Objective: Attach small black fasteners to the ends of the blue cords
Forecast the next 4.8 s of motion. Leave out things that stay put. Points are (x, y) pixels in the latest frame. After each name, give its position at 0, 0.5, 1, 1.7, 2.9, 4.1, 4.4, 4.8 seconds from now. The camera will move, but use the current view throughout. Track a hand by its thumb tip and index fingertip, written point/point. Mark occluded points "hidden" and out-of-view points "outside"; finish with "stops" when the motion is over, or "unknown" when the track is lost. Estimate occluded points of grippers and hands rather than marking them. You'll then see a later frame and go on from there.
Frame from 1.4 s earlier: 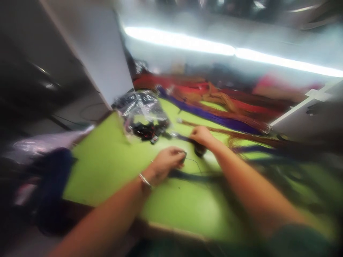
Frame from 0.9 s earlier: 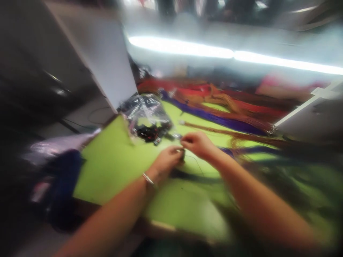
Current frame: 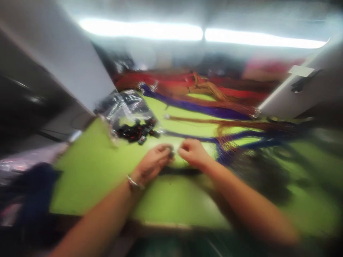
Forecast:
small black fastener: (171, 152) (174, 153) (175, 154) (168, 149) (167, 148) (175, 153) (177, 154) (178, 154)
thin brown cord: hidden hidden hidden hidden (173, 133) (183, 151) (183, 155) (183, 156)
left hand: (172, 150)/(172, 147) (177, 154)/(173, 149) (178, 155)/(174, 151) (171, 147)/(168, 146) (169, 146)/(167, 145) (178, 154)/(175, 149) stops
right hand: (181, 151)/(181, 156) (179, 153)/(181, 158) (180, 155)/(182, 160) (191, 127)/(192, 128) (173, 134)/(174, 139) (185, 154)/(185, 157) stops

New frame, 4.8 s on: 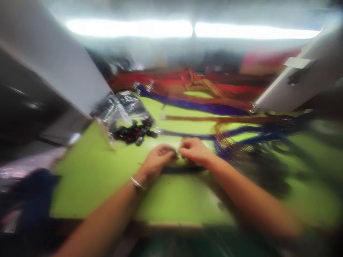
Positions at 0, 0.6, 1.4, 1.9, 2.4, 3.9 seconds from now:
small black fastener: (175, 153) (175, 154) (176, 150) (266, 147) hidden hidden
left hand: (176, 153)/(174, 150) (176, 153)/(174, 150) (175, 151)/(173, 146) (173, 149)/(173, 149) (130, 134)/(133, 133) (158, 146)/(159, 142)
right hand: (181, 153)/(181, 156) (182, 151)/(181, 156) (180, 152)/(182, 155) (263, 149)/(263, 145) (219, 154)/(214, 152) (173, 151)/(177, 154)

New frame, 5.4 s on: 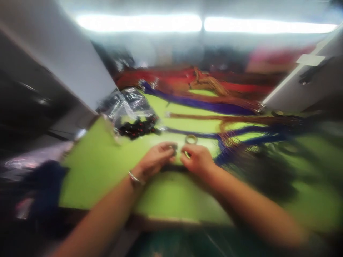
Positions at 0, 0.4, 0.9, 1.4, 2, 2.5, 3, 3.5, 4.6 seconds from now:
small black fastener: (175, 149) (175, 150) (177, 151) (170, 147) (168, 144) (168, 143) (173, 146) (173, 147) (175, 148)
left hand: (176, 151)/(177, 145) (178, 152)/(177, 147) (180, 154)/(178, 149) (173, 146)/(172, 142) (171, 145)/(170, 139) (172, 146)/(171, 139) (174, 149)/(175, 141) (175, 150)/(174, 143) (177, 150)/(176, 143)
right hand: (183, 154)/(183, 156) (182, 153)/(182, 157) (181, 156)/(183, 161) (176, 128)/(176, 131) (178, 128)/(175, 132) (182, 144)/(179, 147) (183, 147)/(181, 150) (184, 148)/(182, 153) (182, 148)/(183, 153)

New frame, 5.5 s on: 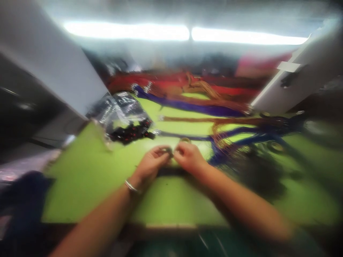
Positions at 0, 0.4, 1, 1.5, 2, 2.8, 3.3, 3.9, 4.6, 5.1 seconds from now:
small black fastener: (170, 152) (171, 152) (166, 149) (163, 147) (165, 148) (170, 151) stops
thin brown cord: hidden hidden hidden (182, 119) (172, 140) (178, 150) (179, 151) (178, 154) stops
left hand: (171, 155)/(170, 147) (172, 154)/(171, 148) (167, 150)/(168, 145) (166, 148)/(165, 143) (168, 150)/(167, 143) (171, 153)/(172, 146) (173, 155)/(173, 147) stops
right hand: (177, 152)/(177, 156) (176, 153)/(175, 155) (186, 120)/(186, 121) (185, 121)/(183, 122) (175, 142)/(171, 144) (181, 147)/(181, 150) (181, 149)/(181, 150) (181, 150)/(181, 150) (180, 150)/(180, 149) (180, 151)/(178, 153)

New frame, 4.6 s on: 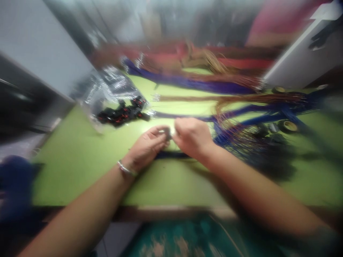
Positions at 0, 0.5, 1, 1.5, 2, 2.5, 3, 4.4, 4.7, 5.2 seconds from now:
small black fastener: (168, 133) (168, 133) (172, 133) (279, 122) hidden hidden hidden hidden hidden hidden
small black fastener: hidden hidden hidden hidden hidden hidden (152, 146) (175, 142) stops
thin blue cord: hidden hidden hidden hidden hidden hidden (167, 147) (183, 142) stops
left hand: (168, 136)/(169, 128) (170, 137)/(170, 129) (170, 137)/(171, 129) (175, 141)/(176, 130) (124, 115)/(129, 113) (139, 131)/(143, 132) (149, 155)/(155, 151) (177, 137)/(181, 135) (177, 142)/(182, 136) (176, 142)/(180, 138)
right hand: (177, 131)/(177, 130) (177, 132)/(175, 135) (178, 131)/(176, 134) (290, 115)/(282, 115) unknown

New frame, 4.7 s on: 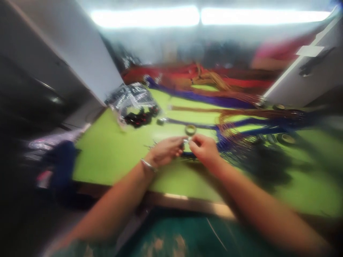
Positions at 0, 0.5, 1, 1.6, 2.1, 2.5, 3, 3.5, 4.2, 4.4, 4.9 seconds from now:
left hand: (184, 141)/(189, 138) (184, 141)/(187, 140) (185, 143)/(184, 139) (183, 141)/(182, 144) (183, 141)/(182, 143) (184, 141)/(183, 139) (183, 141)/(183, 138) (183, 140)/(185, 140) stops

